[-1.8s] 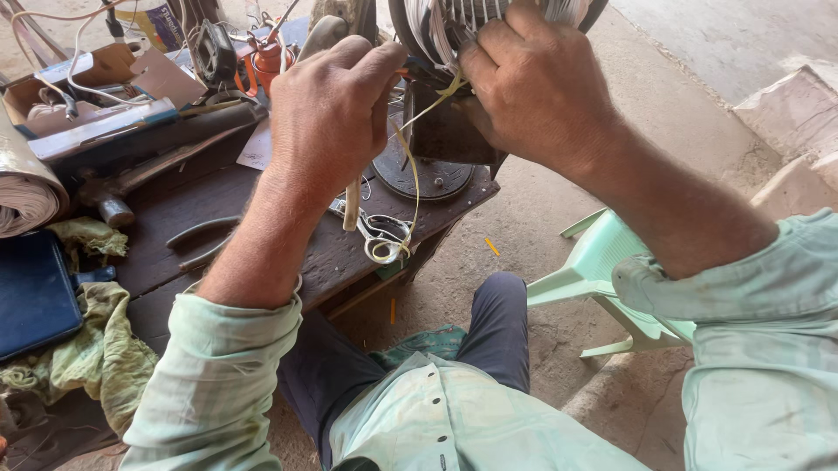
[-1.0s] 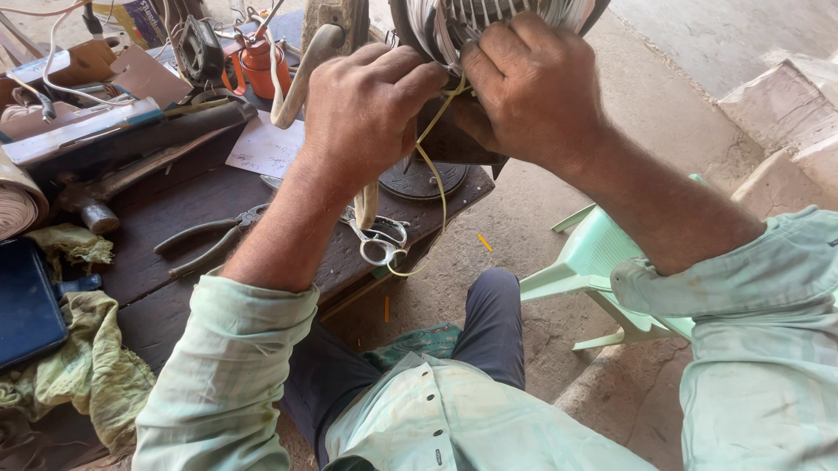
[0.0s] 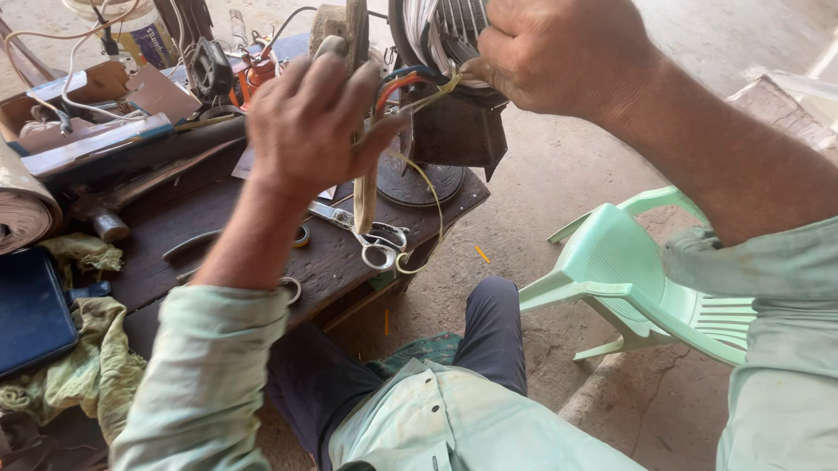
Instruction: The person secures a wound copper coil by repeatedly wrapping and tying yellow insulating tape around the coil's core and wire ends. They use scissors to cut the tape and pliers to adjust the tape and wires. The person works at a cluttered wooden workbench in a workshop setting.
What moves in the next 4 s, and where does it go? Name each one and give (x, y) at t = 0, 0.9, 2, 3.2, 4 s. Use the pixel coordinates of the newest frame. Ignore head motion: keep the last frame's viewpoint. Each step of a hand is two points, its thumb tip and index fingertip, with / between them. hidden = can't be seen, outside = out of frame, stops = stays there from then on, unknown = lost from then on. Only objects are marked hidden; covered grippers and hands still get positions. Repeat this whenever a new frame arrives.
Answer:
long yellow tape strip: (419, 167) (445, 129) (409, 93) (485, 78) (513, 81)
left hand: (408, 115)/(368, 72) (445, 219)/(440, 206) (408, 135)/(385, 141) (466, 118)/(458, 66) (476, 122)/(460, 75)
right hand: (472, 71)/(523, 56) (511, 103)/(513, 112) (467, 78)/(499, 83) (499, 105)/(511, 91) (502, 103)/(525, 90)

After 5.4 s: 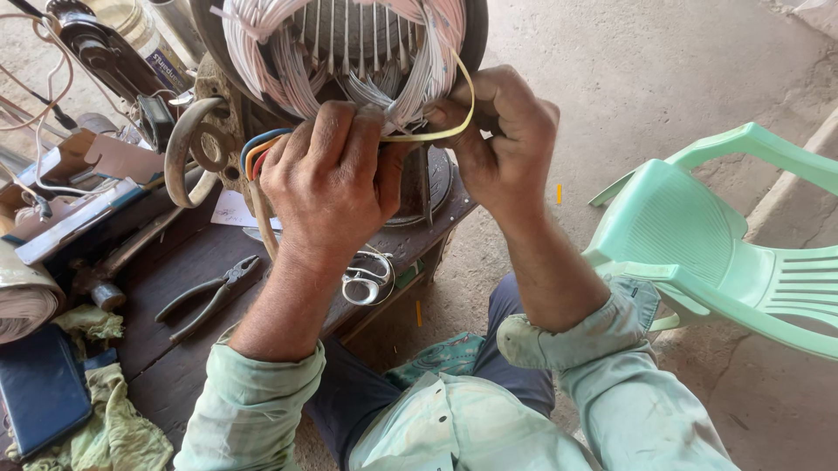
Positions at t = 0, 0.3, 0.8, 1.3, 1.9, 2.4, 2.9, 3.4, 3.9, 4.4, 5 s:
long yellow tape strip: (453, 130) (463, 126) (441, 116) (339, 127) (331, 134) (326, 178) (346, 264) (372, 267) (328, 140) (331, 154) (382, 162)
left hand: (398, 138)/(373, 116) (398, 133)/(376, 116) (420, 142)/(375, 105) (324, 182)/(296, 171) (294, 139)/(270, 145) (325, 155)/(314, 158) (246, 183)/(299, 188) (338, 182)/(342, 205) (374, 192)/(347, 187) (355, 201)/(352, 187) (353, 176)/(352, 163)
right hand: (433, 101)/(456, 101) (443, 83)/(460, 86) (453, 159)/(457, 166) (425, 173)/(426, 138) (352, 145)/(363, 96) (319, 127)/(301, 117) (380, 163)/(352, 163) (437, 128)/(431, 187) (349, 158)/(410, 172) (373, 152)/(377, 157) (365, 204)/(358, 159)

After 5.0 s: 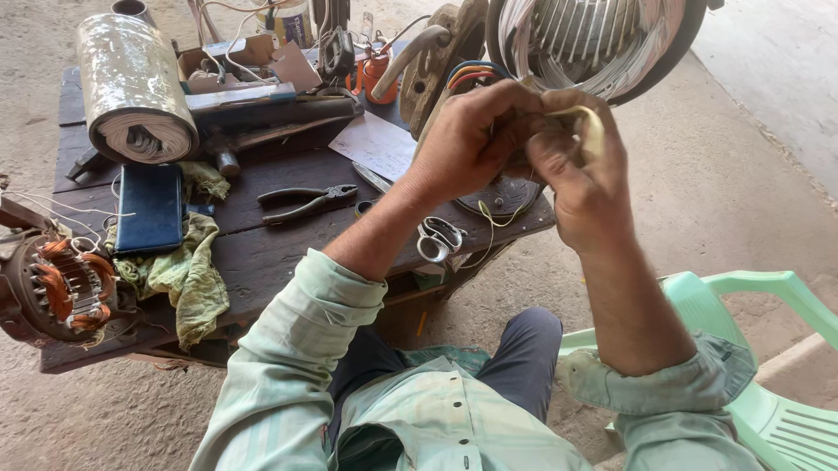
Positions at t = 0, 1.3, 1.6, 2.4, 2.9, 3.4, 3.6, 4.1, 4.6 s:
long yellow tape strip: (563, 115) (509, 128) (498, 131) (509, 112) (511, 97) (527, 105) (537, 117) (554, 113) (549, 116)
left hand: (529, 122)/(537, 111) (516, 158)/(545, 79) (509, 168)/(535, 82) (507, 114)/(527, 74) (483, 76)/(508, 62) (440, 47)/(433, 53) (445, 82)/(425, 95) (510, 121)/(478, 116) (505, 121)/(477, 130)
right hand: (544, 135)/(544, 109) (530, 124)/(536, 95) (521, 124)/(526, 98) (519, 140)/(518, 110) (543, 124)/(550, 104) (598, 140)/(605, 145) (605, 170)/(613, 184) (616, 121)/(607, 143) (654, 191)/(637, 200)

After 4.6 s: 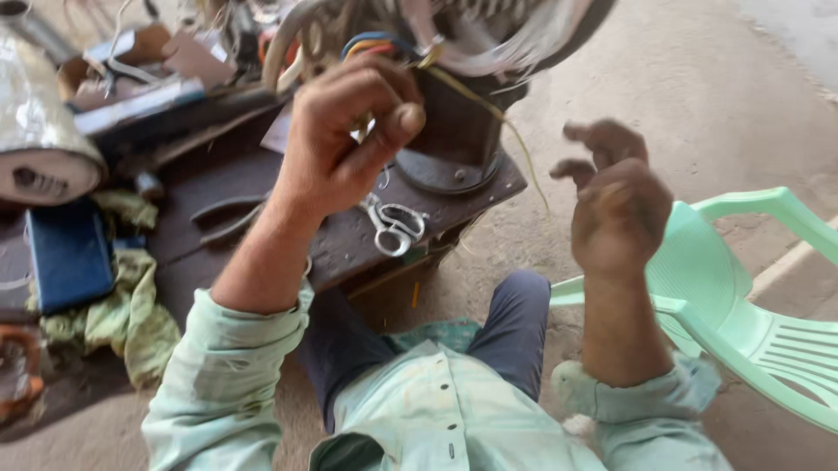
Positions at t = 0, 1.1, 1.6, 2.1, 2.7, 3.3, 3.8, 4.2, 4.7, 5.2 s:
long yellow tape strip: (471, 97) (417, 150) (414, 165) (374, 123) (362, 136) (373, 143) (364, 148) (369, 154) (381, 159) (390, 167)
large metal scissors: (375, 209) (375, 209) (375, 209) (384, 223) (443, 288) (478, 210) (487, 187) (501, 183) (523, 148) (526, 142)
left hand: (417, 113)/(390, 126) (460, 109)/(475, 112) (448, 133)/(467, 121) (354, 137)/(386, 148) (347, 139)/(367, 150) (369, 151)/(364, 154) (363, 158)/(360, 159) (366, 161)/(363, 164) (378, 168)/(377, 166) (389, 176)/(387, 173)
right hand: (615, 162)/(598, 173) (422, 258)/(441, 257) (393, 233)/(388, 216) (389, 242)/(395, 217) (471, 325)/(483, 305) (513, 264)/(484, 260) (549, 222)/(505, 238) (557, 232)/(524, 240) (595, 176)/(569, 203) (594, 182)/(574, 197)

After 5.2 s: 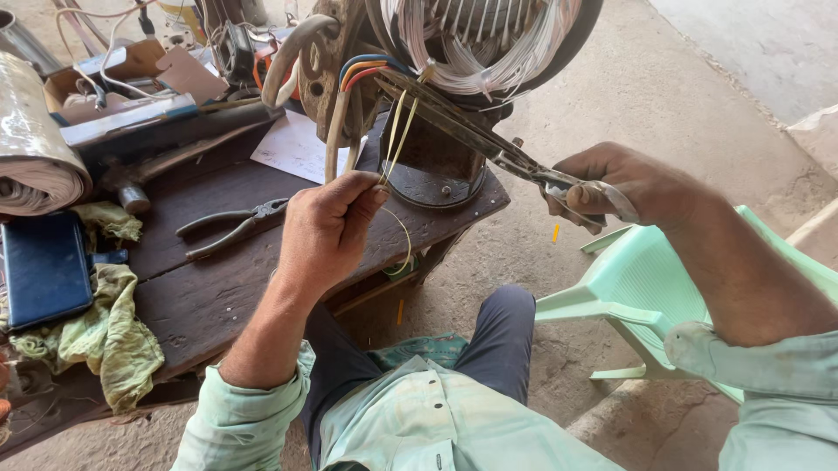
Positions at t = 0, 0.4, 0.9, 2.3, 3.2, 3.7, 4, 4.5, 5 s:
long yellow tape strip: (384, 181) (376, 177) (332, 222) (561, 179) (531, 108) (533, 115) (510, 106) (511, 118) (548, 97)
large metal scissors: (513, 160) (514, 164) (529, 242) (417, 205) stops
short yellow tape offcut: hidden hidden hidden (229, 164) (211, 188) stops
left hand: (383, 189)/(381, 186) (374, 187)/(374, 183) (309, 205)/(316, 208) (251, 199)/(264, 203) (453, 104)/(470, 60) (458, 100)/(467, 66) (473, 100)/(483, 58) (476, 112)/(486, 55) (475, 94)/(482, 71)
right hand: (577, 197)/(557, 212) (565, 207)/(553, 217) (577, 286)/(587, 284) (545, 189)/(539, 185) (518, 94)/(492, 121) (516, 91)/(495, 123) (501, 96)/(513, 115) (501, 103)/(508, 105) (524, 87)/(536, 93)

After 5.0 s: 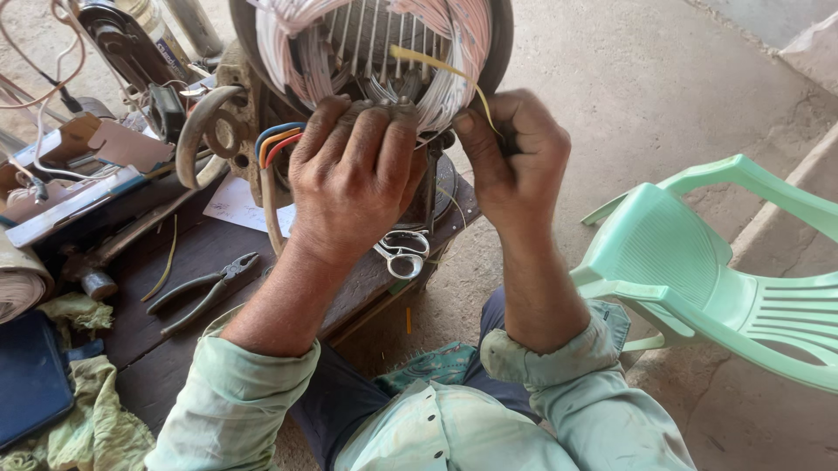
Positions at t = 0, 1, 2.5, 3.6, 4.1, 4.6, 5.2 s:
long yellow tape strip: (490, 118) (446, 146) (458, 127) (461, 256) (554, 207) (464, 218) (470, 214)
left hand: (407, 133)/(406, 112) (406, 155)/(404, 105) (400, 146)/(405, 109) (410, 141)/(402, 101) (395, 216)/(378, 164) (432, 191)/(417, 133) (440, 184)/(405, 129)
right hand: (462, 113)/(476, 115) (422, 145)/(461, 83) (446, 122)/(459, 124) (470, 213)/(473, 184) (575, 150)/(583, 126) (468, 59)/(419, 16) (477, 62)/(472, 64)

